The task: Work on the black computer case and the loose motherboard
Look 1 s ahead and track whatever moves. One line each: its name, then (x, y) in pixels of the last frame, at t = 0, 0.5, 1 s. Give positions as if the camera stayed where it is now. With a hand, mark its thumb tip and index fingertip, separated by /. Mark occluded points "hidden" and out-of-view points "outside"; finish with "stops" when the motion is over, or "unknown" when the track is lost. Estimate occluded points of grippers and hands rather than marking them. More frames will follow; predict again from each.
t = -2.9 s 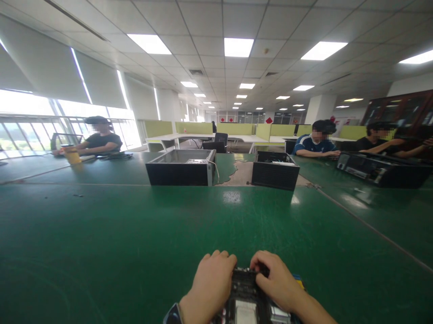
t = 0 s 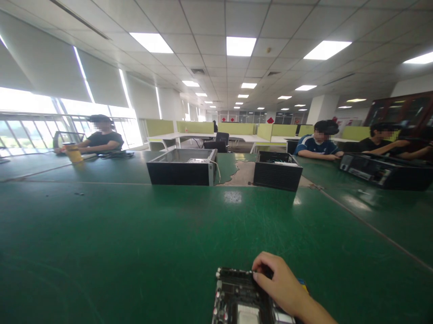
loose motherboard: (249, 304) (249, 304) (243, 288)
right hand: (258, 276)/(257, 277) (256, 275)/(256, 277) (271, 247)/(285, 268)

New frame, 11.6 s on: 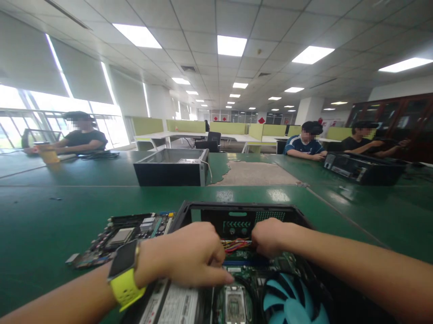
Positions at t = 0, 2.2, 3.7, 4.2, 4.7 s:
left hand: (229, 278)/(212, 276) (231, 262)/(236, 249) (234, 265)/(241, 250) (229, 265)/(239, 248) (230, 264)/(238, 252)
right hand: (263, 259)/(261, 251) (259, 258)/(253, 246) stops

